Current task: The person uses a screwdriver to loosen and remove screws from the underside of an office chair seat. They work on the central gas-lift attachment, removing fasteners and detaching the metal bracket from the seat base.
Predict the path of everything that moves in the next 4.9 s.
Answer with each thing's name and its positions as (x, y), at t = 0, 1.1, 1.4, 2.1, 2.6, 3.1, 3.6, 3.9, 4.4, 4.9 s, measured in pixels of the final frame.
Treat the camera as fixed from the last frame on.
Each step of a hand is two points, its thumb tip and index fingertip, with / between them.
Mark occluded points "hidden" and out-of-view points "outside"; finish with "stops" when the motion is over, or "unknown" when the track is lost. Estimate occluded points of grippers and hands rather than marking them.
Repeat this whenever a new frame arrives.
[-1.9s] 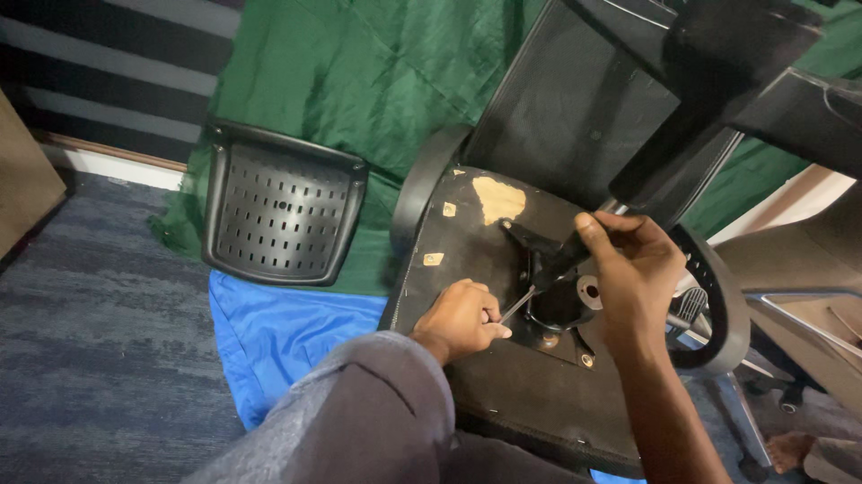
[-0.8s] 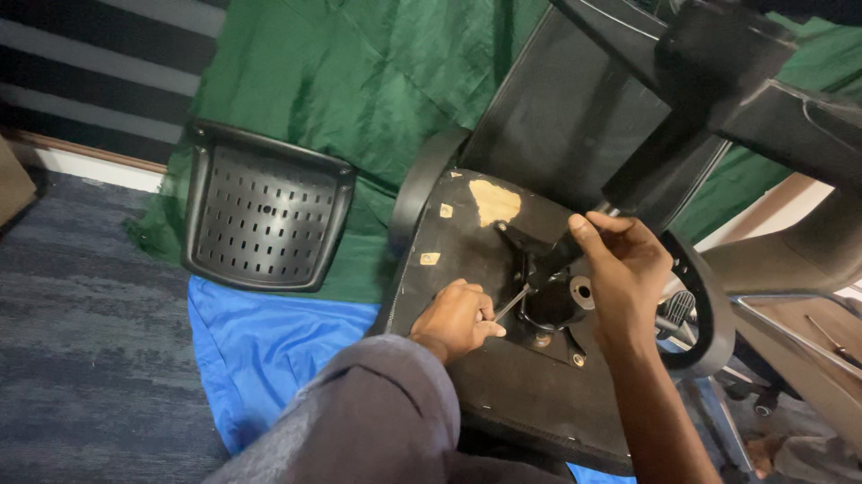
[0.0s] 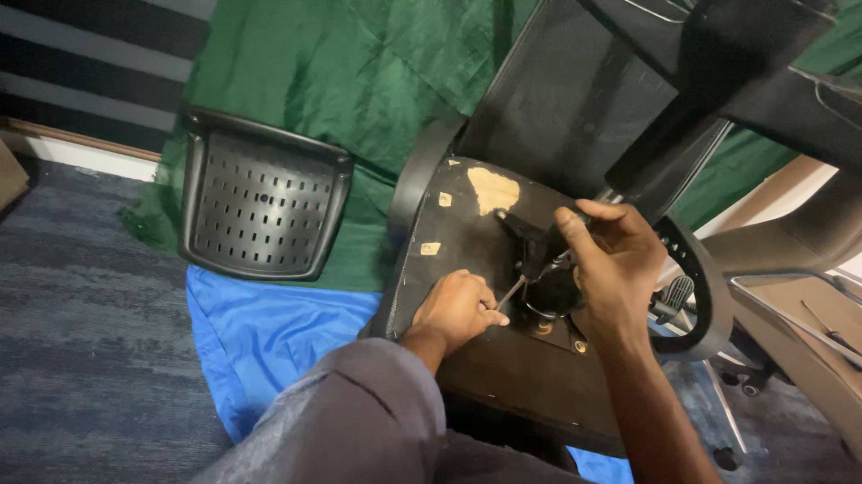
right hand: (565, 217)/(578, 210) (549, 227)/(561, 217) (568, 222)/(567, 212) (561, 217)/(573, 215) (568, 221)/(575, 214) (573, 223)/(582, 214) (566, 219)/(576, 215) (573, 216)/(570, 205) (557, 214)/(564, 207) (569, 215)/(564, 204)

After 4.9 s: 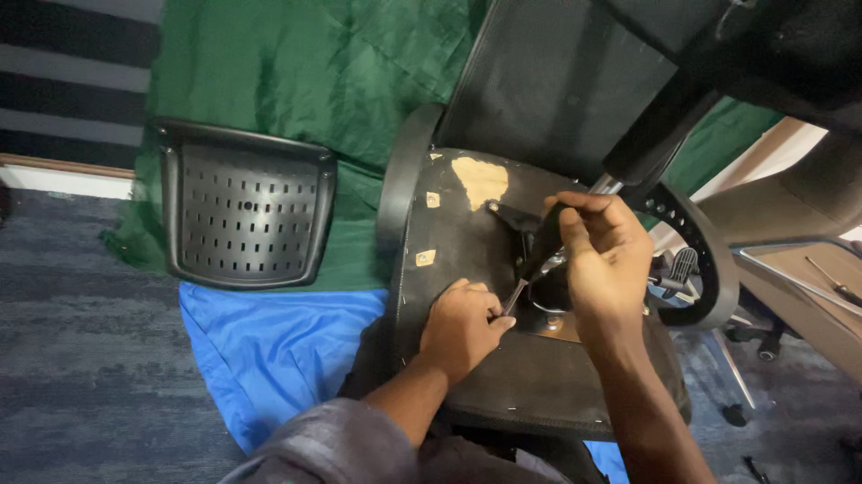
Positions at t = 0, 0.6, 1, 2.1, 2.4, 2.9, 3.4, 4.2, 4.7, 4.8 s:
right hand: (569, 214)/(561, 203) (565, 217)/(563, 207) (559, 215)/(566, 209) (579, 223)/(576, 209) (592, 218)/(582, 208) (588, 219)/(579, 207) (575, 227)/(582, 211) (576, 225)/(584, 211) (575, 221)/(584, 212) (581, 215)/(584, 209)

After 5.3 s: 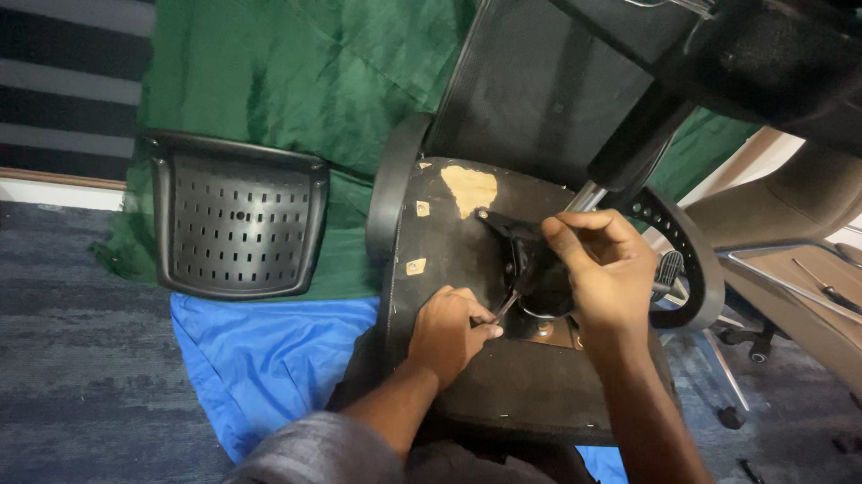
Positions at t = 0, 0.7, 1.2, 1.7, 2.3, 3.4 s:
right hand: (552, 229)/(558, 223) (570, 222)/(566, 216) (572, 226)/(576, 216) (552, 234)/(540, 222) (546, 235)/(546, 224) (537, 239)/(547, 232)

